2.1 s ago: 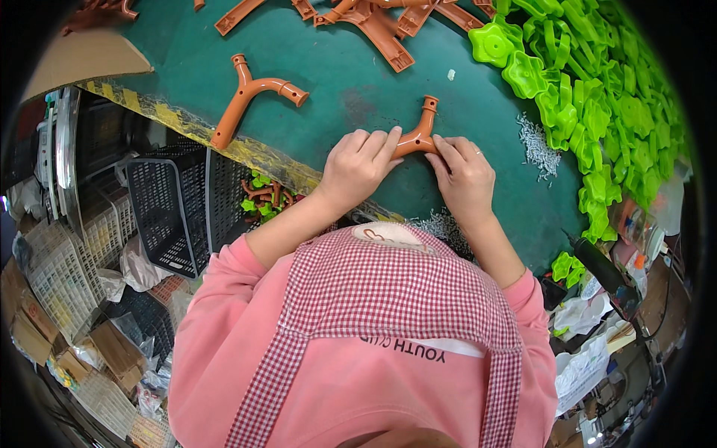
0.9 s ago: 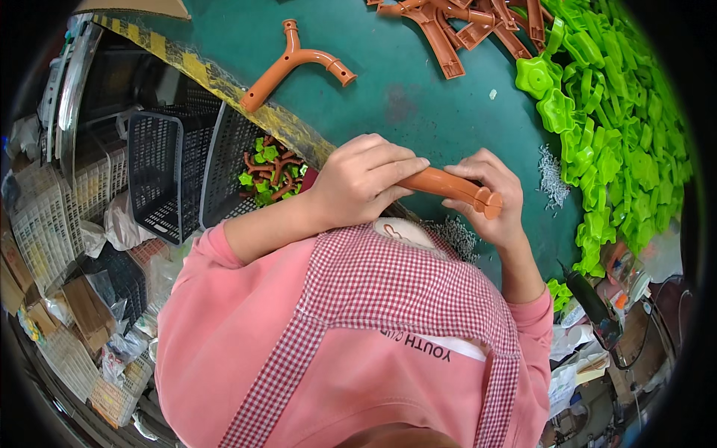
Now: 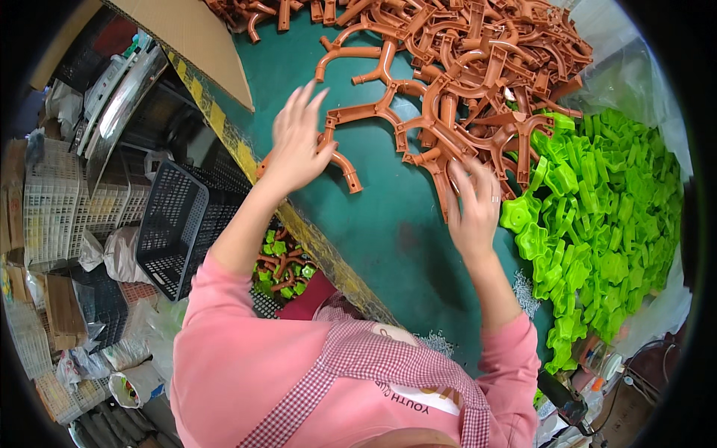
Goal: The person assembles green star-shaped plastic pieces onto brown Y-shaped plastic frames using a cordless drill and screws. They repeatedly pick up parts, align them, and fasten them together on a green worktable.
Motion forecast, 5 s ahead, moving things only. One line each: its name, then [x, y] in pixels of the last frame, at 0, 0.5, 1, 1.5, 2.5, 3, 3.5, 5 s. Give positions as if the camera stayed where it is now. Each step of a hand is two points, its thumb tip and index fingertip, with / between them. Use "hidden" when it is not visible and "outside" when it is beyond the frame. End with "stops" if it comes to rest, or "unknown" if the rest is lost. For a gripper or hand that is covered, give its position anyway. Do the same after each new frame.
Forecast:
brown Y-shaped plastic frame: [523, 129] [523, 129] [520, 180] [477, 274] [444, 265] [425, 280] [420, 275] [324, 182]
brown Y-shaped half shell: hidden [403, 49] [429, 98] [430, 262] [429, 260] [422, 268] hidden hidden
left hand: [337, 135]/[332, 90] [415, 45]/[407, 42] [413, 155]/[419, 159] [405, 302]/[417, 258] [410, 281]/[418, 266] [388, 291]/[397, 270] [384, 287]/[394, 266] [319, 191]/[309, 176]
right hand: [450, 189]/[454, 164] [479, 177]/[482, 162] [525, 225]/[515, 216] [445, 300]/[444, 290] [436, 287]/[458, 255] [428, 290]/[437, 277] [421, 286]/[431, 273] [408, 196]/[396, 183]

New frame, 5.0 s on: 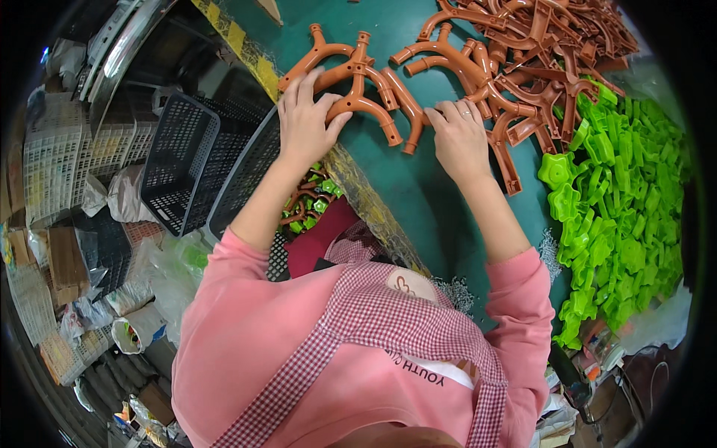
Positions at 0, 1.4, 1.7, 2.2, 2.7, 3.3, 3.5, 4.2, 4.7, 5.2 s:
brown Y-shaped plastic frame: [354, 102] [346, 60] stops
brown Y-shaped half shell: [417, 115] [436, 173] [440, 159] [439, 156] hidden hidden hidden hidden hidden hidden
brown Y-shaped plastic frame: hidden [528, 167] [442, 175] [438, 175] [433, 175] [431, 178] [430, 178] [440, 210] [372, 120] [371, 88]
left hand: [347, 112]/[337, 94] [424, 174]/[429, 158] [435, 199]/[442, 182] [412, 190]/[419, 165] [407, 199]/[413, 172] [411, 201]/[414, 175] [415, 200]/[415, 172] [419, 228]/[421, 201] [360, 136]/[360, 112] outside
right hand: [444, 128]/[433, 112] [515, 194]/[511, 179] [436, 219]/[440, 207] [449, 195]/[455, 180] [446, 189]/[452, 175] [442, 194]/[450, 175] [442, 194]/[447, 174] [431, 227]/[444, 205] [421, 171]/[430, 148] [461, 83]/[469, 61]

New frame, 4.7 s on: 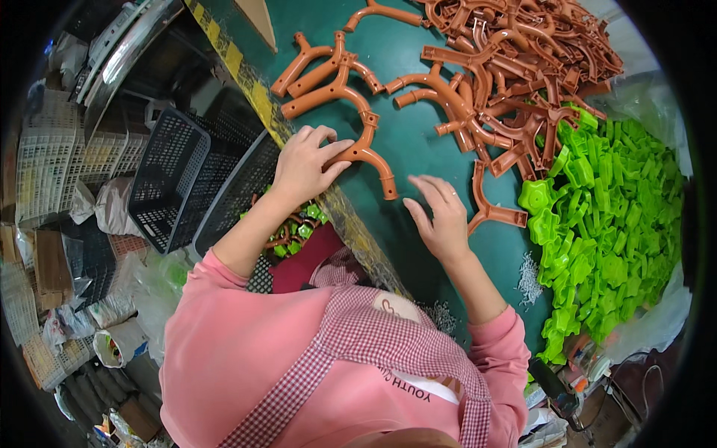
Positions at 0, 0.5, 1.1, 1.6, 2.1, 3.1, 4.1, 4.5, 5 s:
brown Y-shaped plastic frame: [361, 150] [361, 119] stops
brown Y-shaped plastic frame: hidden hidden hidden hidden [532, 143] [500, 188] [421, 229] stops
brown Y-shaped half shell: hidden hidden hidden hidden [445, 6] [471, 184] hidden hidden hidden
left hand: [348, 165]/[349, 142] [404, 18]/[431, 1] [399, 20]/[417, 21] [484, 68]/[515, 68] [435, 20]/[450, 14] [477, 235]/[486, 208] [391, 253]/[395, 234] [392, 249]/[397, 229] [391, 251]/[399, 225]
right hand: [406, 200]/[415, 178] [446, 115]/[456, 94] [487, 121]/[486, 113] [510, 88]/[517, 59] [514, 162]/[518, 142] [486, 242]/[516, 200] [434, 241]/[441, 227] stops

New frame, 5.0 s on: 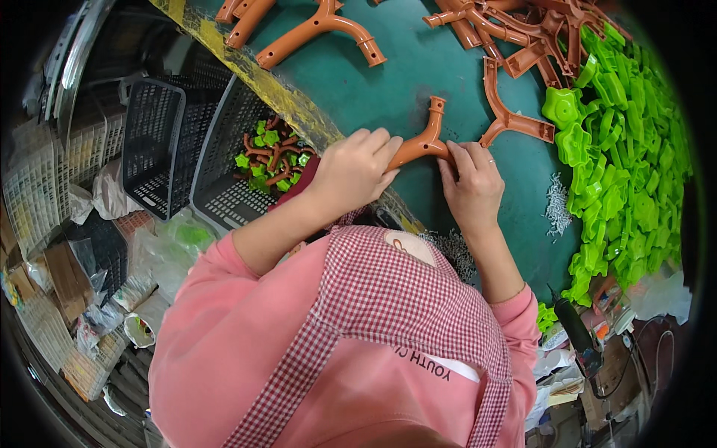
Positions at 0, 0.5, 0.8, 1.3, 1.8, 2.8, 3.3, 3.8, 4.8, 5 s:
brown Y-shaped plastic frame: [324, 20] [324, 20] [324, 20] [324, 20] [324, 20] [505, 144] stops
brown Y-shaped plastic frame: [428, 142] [450, 189] [450, 203] [450, 172] [462, 183] [490, 203] [496, 209] [491, 207] [497, 212] [503, 210]
black electric screwdriver: [576, 333] [576, 333] [576, 333] [576, 333] [576, 333] [576, 333] [576, 333] [554, 338] [541, 359] [539, 354]
left hand: [391, 172]/[398, 140] [421, 204]/[428, 170] [413, 211]/[420, 178] [425, 181]/[436, 157] [430, 177]/[456, 162] [478, 142]/[498, 125] [479, 191]/[495, 186] [460, 209]/[483, 196] [476, 263]/[495, 257] [487, 229]/[501, 229]
right hand: [443, 160]/[450, 143] [444, 204]/[457, 181] [450, 220]/[463, 193] [515, 188]/[516, 185] [504, 194]/[510, 187] [490, 225]/[502, 217] [562, 364]/[572, 361] [540, 336]/[582, 301] [525, 366]/[575, 324] [521, 347]/[567, 313]

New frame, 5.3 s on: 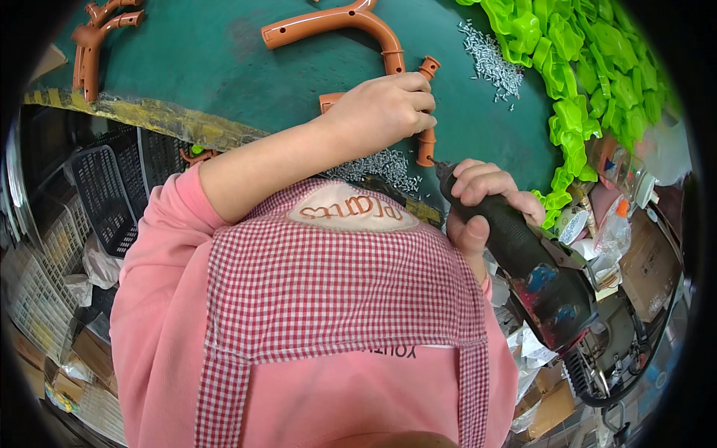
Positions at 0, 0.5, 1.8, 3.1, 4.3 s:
brown Y-shaped plastic frame: [419, 99] [409, 97] [406, 102] [403, 97] [414, 98]
black electric screwdriver: [522, 251] [541, 226] [524, 170] [461, 199] [536, 200]
left hand: [411, 124]/[427, 117] [402, 147]/[409, 138] [381, 126]/[385, 105] [349, 123]/[350, 92] [377, 154]/[376, 143]
right hand: [459, 237]/[523, 190] [512, 239]/[553, 144] [485, 173]/[526, 82] [397, 229]/[477, 53] [526, 262]/[567, 97]

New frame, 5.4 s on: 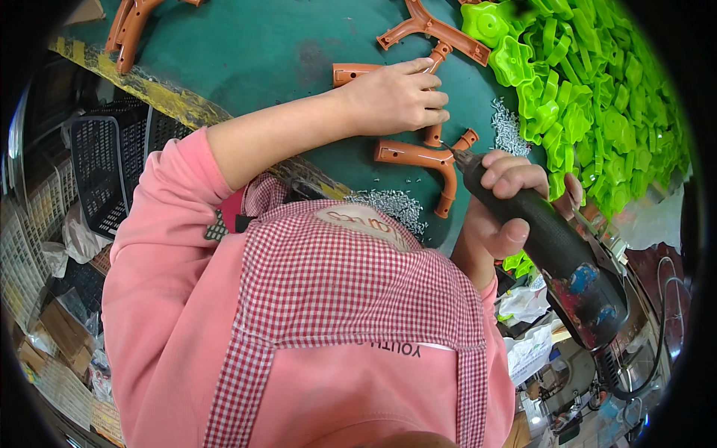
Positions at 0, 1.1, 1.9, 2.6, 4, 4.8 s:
brown Y-shaped plastic frame: [423, 74] [418, 74] [417, 82] [419, 93] [419, 93] [395, 91]
black electric screwdriver: [547, 241] [537, 269] [541, 131] [524, 252] [527, 276] [496, 163]
left hand: [419, 114]/[440, 111] [407, 198]/[414, 186] [396, 93]/[403, 78] [382, 207]/[396, 187] [389, 193]/[393, 179] [363, 107]/[365, 85]
right hand: [522, 241]/[574, 170] [523, 306]/[574, 204] [456, 112]/[492, 42] [488, 263]/[526, 178] [497, 324]/[572, 192] [405, 160]/[451, 51]

